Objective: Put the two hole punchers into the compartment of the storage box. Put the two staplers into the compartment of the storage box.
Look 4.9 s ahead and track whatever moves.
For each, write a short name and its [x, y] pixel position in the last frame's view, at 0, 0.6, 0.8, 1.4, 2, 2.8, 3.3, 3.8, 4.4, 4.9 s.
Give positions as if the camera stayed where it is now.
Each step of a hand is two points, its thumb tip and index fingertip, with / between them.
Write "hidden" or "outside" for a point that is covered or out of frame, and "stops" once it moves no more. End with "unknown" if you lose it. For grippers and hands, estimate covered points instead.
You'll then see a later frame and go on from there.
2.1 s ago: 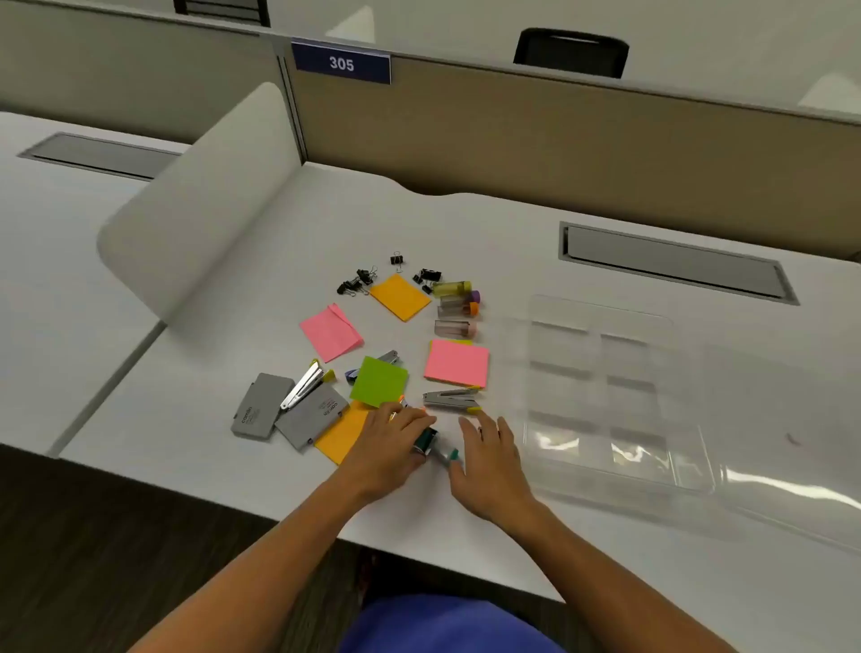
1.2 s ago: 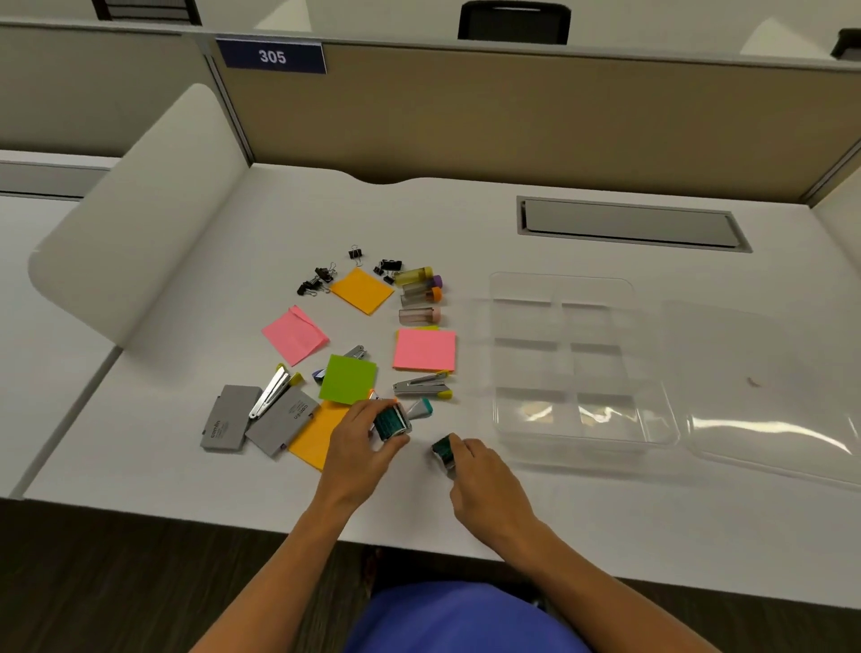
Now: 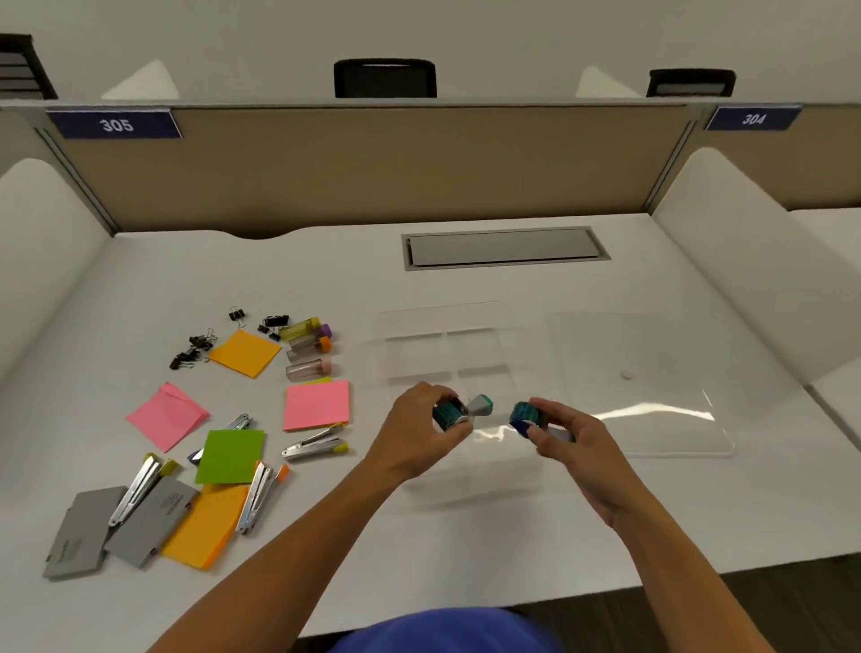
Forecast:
teal and silver hole puncher: [460, 411] [512, 444] [507, 450] [500, 453] stops
teal and silver hole puncher: [535, 423] [549, 417] [534, 417] [498, 421] stops
orange-tipped stapler: [260, 495] [260, 495] [260, 495] [260, 495] [260, 495] [274, 476] [279, 479] [287, 451] [409, 440] [421, 452]
yellow-tipped stapler: [316, 446] [316, 446] [316, 446] [316, 446] [316, 446] [301, 451] [309, 464] [383, 439] [478, 409] [477, 418]
left hand: [472, 423]/[462, 400] [506, 451]/[497, 434] [499, 452]/[492, 436] [481, 481]/[485, 460] [322, 483]/[317, 458] [287, 481]/[270, 450] [288, 476]/[277, 452] [295, 449]/[267, 418] [416, 442]/[411, 425] [424, 454]/[423, 427]
right hand: [527, 428]/[529, 398] [533, 422]/[544, 393] [527, 426]/[533, 395] [496, 438]/[497, 407] [420, 425]/[415, 404] [324, 475]/[318, 426] [322, 473]/[313, 445] [380, 445]/[406, 379] [469, 398]/[482, 370] [467, 412]/[482, 378]

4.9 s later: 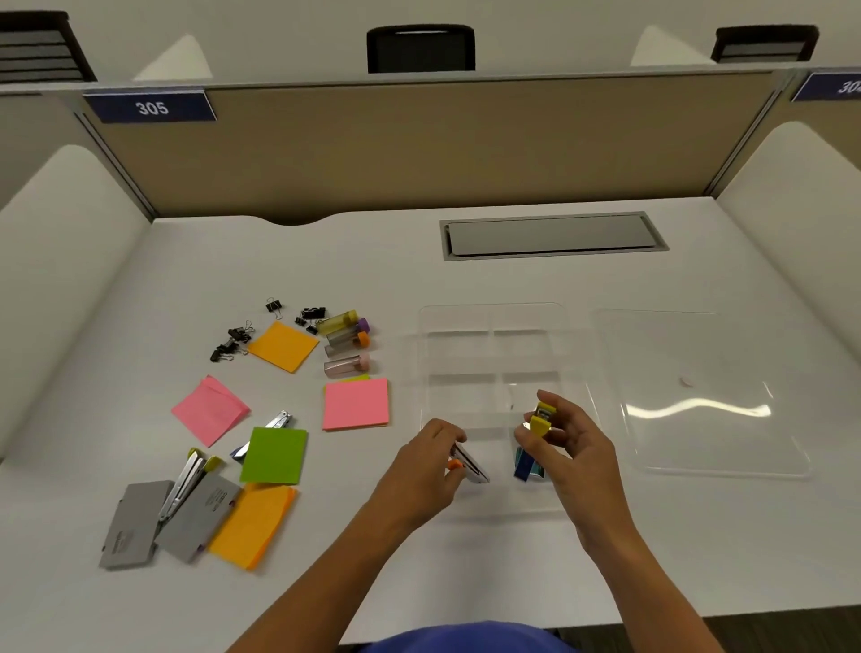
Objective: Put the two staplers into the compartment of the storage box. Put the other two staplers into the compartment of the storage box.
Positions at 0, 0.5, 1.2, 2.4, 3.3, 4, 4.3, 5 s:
yellow-tipped stapler: [534, 439] [508, 422] [453, 445] [478, 435] stops
yellow-tipped stapler: [186, 483] [186, 483] [186, 483] [201, 465] [208, 451] [153, 446] [164, 441] [285, 434]
purple-tipped stapler: [262, 434] [262, 434] [262, 434] [262, 434] [260, 457] [267, 453] [260, 424] [360, 394]
green sticky notes: [274, 455] [274, 455] [274, 455] [266, 456] [288, 471] [310, 468] [320, 467] [320, 467]
left hand: [470, 465]/[469, 436] [470, 456]/[466, 423] [377, 478]/[373, 456] [208, 467]/[195, 450] [205, 464]/[213, 435] [162, 446]/[159, 422] [178, 440]/[174, 415] [297, 433]/[279, 400]
right hand: [524, 433]/[540, 394] [485, 434]/[504, 400] [452, 455]/[453, 423] [259, 481]/[259, 440] [243, 476]/[259, 441] [252, 471]/[261, 437] [237, 444]/[260, 408] [350, 401]/[357, 385]

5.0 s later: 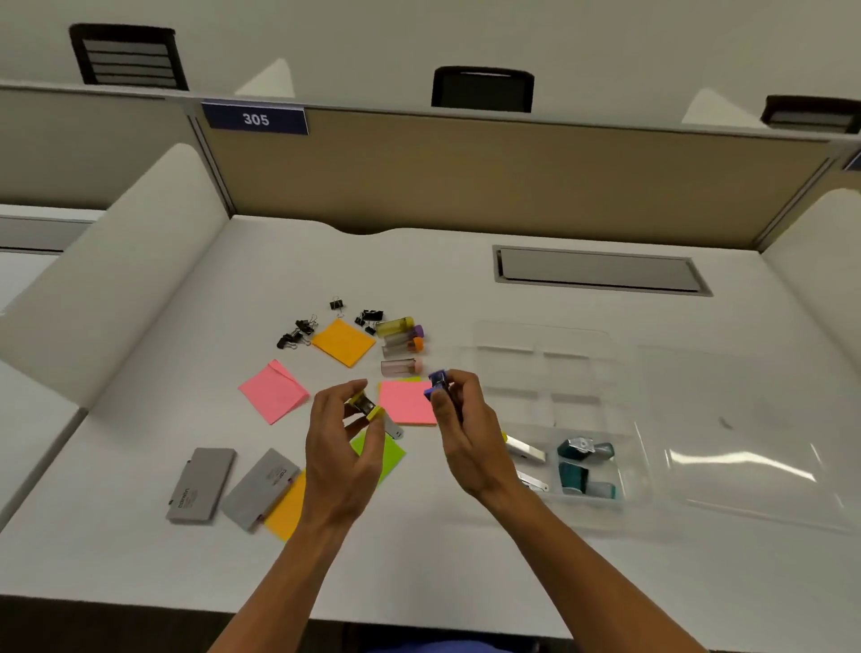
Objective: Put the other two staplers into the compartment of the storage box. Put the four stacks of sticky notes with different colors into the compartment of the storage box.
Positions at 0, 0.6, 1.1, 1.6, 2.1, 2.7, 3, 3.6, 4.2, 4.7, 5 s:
yellow-tipped stapler: [523, 448] [523, 448] [523, 448] [523, 448] [523, 448] [515, 450] [514, 448] [489, 442] stops
yellow-tipped stapler: [373, 411] [489, 423] [531, 459] [521, 474] [510, 473] stops
purple-tipped stapler: [439, 385] [596, 380] [635, 395] [619, 407] [585, 422] [572, 422] [564, 425] [509, 436] [502, 442] [505, 450] [505, 450]
left hand: [377, 413]/[367, 381] [489, 413]/[483, 386] [542, 478]/[546, 444] [506, 469]/[512, 444] [506, 452]/[514, 431] [489, 456]/[504, 429] [487, 445]/[508, 414] [471, 423]/[478, 407] [452, 428]/[457, 413] [435, 435]/[440, 420] [398, 454]/[400, 437]
right hand: [435, 388]/[434, 377] [610, 375]/[586, 393] [646, 394]/[623, 397] [625, 407]/[605, 407] [576, 417]/[563, 412] [560, 415]/[550, 411] [546, 425]/[547, 409] [491, 449]/[500, 432] [487, 451]/[494, 420] [469, 437]/[472, 428] [425, 450]/[421, 435]

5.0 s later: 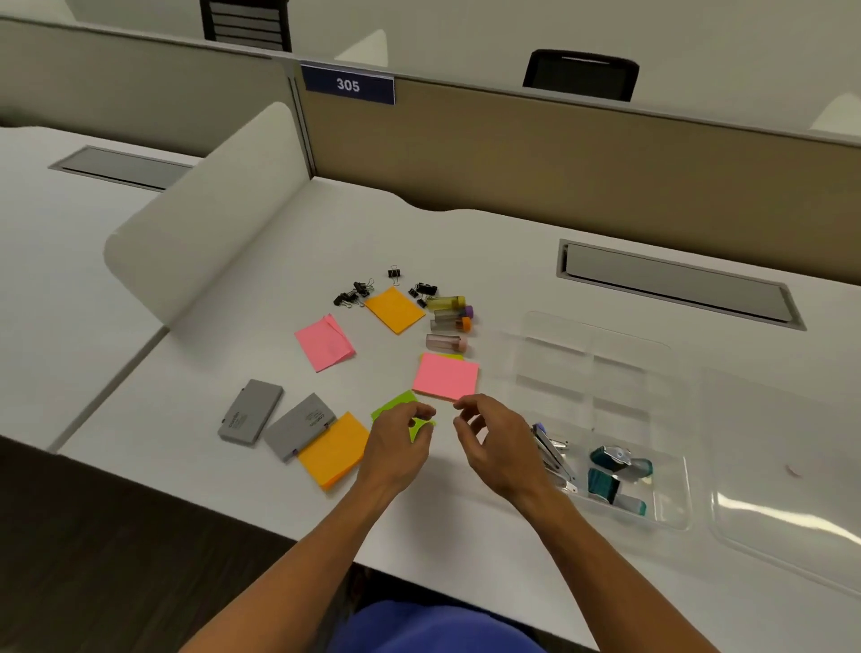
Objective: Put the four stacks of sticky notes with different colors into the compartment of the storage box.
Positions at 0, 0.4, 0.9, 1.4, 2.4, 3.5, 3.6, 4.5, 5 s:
green sticky notes: [401, 413] [401, 413] [400, 420] [397, 423] [429, 431] [436, 379] [438, 380] [443, 389] [439, 380]
large orange sticky notes: [335, 451] [335, 451] [353, 439] [359, 441] [364, 411] [324, 352] [327, 355] [324, 350] [316, 346]
creased pink sticky notes: [326, 342] [326, 342] [326, 342] [326, 342] [326, 342] [326, 342] [338, 337] [339, 356] [336, 347]
left hand: [428, 422]/[433, 407] [352, 435]/[352, 415] [352, 458]/[344, 428] [361, 459]/[337, 405] [359, 415]/[368, 415] [327, 348]/[319, 341] [328, 354]/[318, 337] [322, 348]/[318, 328] [311, 340]/[310, 340]
right hand: [455, 423]/[454, 408] [412, 422]/[409, 408] [391, 429]/[408, 395] [385, 446]/[413, 387] [389, 432]/[440, 416] [433, 376]/[450, 361] [436, 375]/[456, 357] [445, 384]/[455, 363] [447, 379]/[451, 366]

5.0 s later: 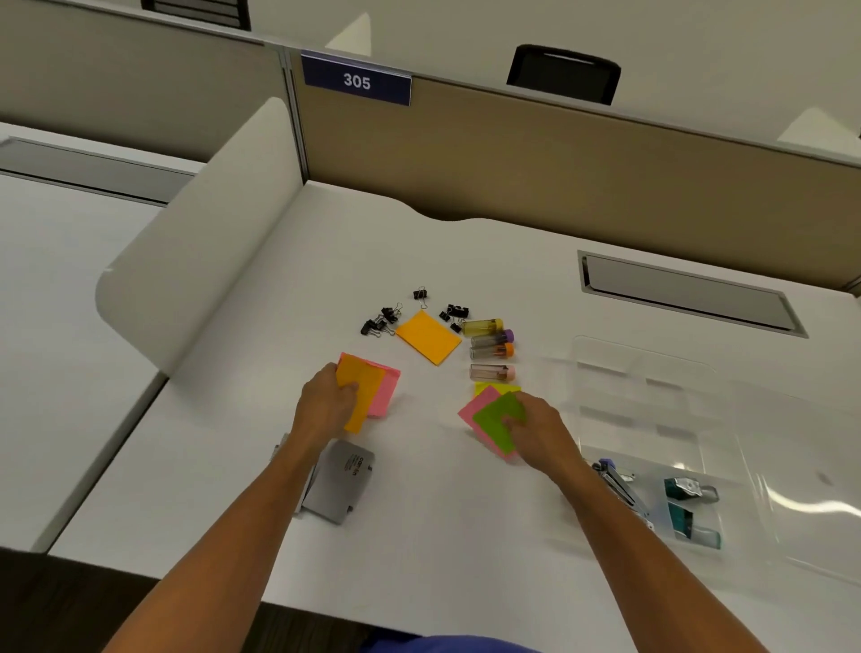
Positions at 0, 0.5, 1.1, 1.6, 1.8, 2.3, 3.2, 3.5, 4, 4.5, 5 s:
green sticky notes: [499, 420] [646, 400] [661, 424] [640, 441] [663, 451] [663, 451] [663, 451] [663, 451] [663, 451] hidden hidden
large orange sticky notes: [358, 389] [428, 401] [570, 429] [584, 432] [606, 437] [629, 440] [633, 421] [665, 428] [668, 429] [644, 437] [628, 430]
creased pink sticky notes: [379, 389] [449, 408] [578, 429] [581, 435] [576, 397] [615, 396] [600, 407] [647, 403] [642, 399] [631, 407] hidden
pink sticky notes: [482, 415] [595, 377] [592, 406] [576, 425] [588, 430] [588, 430] [588, 430] hidden hidden hidden hidden
left hand: [350, 382]/[347, 381] [414, 386]/[396, 367] [526, 411]/[508, 387] [541, 414]/[512, 384] [558, 415]/[531, 381] [571, 409]/[542, 375] [556, 417]/[549, 410] [601, 436]/[575, 413] [608, 421]/[592, 401] [564, 417]/[559, 406] [480, 369]/[481, 362]
right hand: [508, 418]/[506, 401] [629, 387]/[624, 372] [634, 411]/[611, 386] [622, 428]/[596, 402] [614, 400]/[603, 395] [611, 439]/[604, 434] [595, 449]/[585, 434] [632, 430]/[633, 419] [650, 424]/[650, 413] [633, 437]/[640, 430] [619, 434]/[625, 416]

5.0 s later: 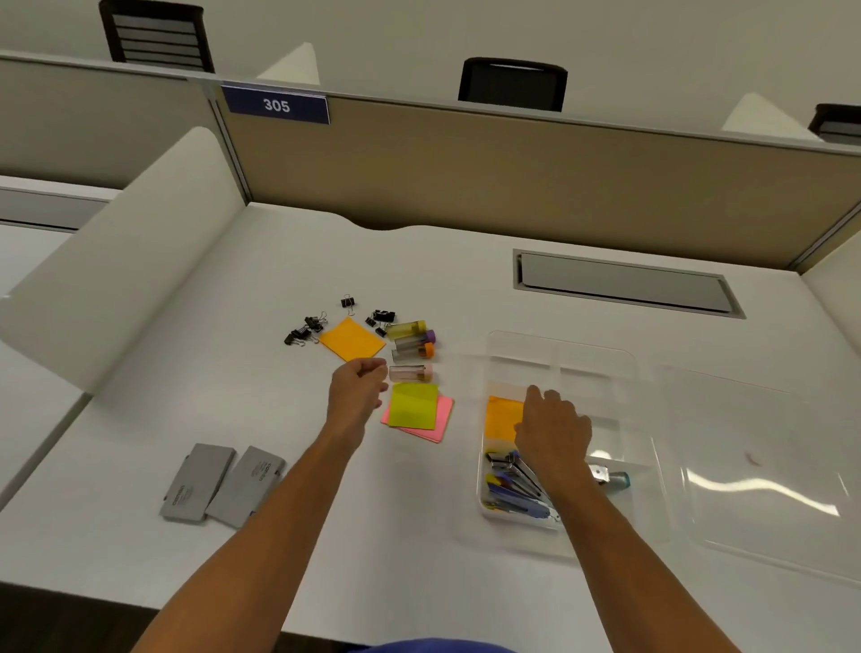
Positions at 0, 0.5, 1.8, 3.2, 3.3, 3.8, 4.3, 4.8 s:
yellow-green sticky notes: [413, 405] [413, 405] [391, 440] [585, 396] [582, 403] [532, 414] [548, 413] [530, 423]
orange sticky notes: [352, 339] [349, 338] [344, 413] [525, 417] [527, 422] [499, 414] stops
pink sticky notes with orange underside: [430, 423] [430, 423] [381, 447] [406, 440] [406, 440] [406, 440] [421, 450] [410, 456]
left hand: [382, 368]/[385, 361] [375, 368]/[362, 353] [346, 423]/[328, 381] [506, 398]/[509, 390] [507, 401]/[511, 391] [471, 387]/[481, 371] [413, 470]/[416, 416] [391, 451]/[395, 446]
right hand: [527, 424]/[534, 406] [428, 403]/[438, 369] [406, 448]/[407, 427] [593, 406]/[597, 400] [590, 414]/[591, 407] [542, 423]/[545, 414] [493, 422]/[501, 396] [445, 437]/[442, 404]

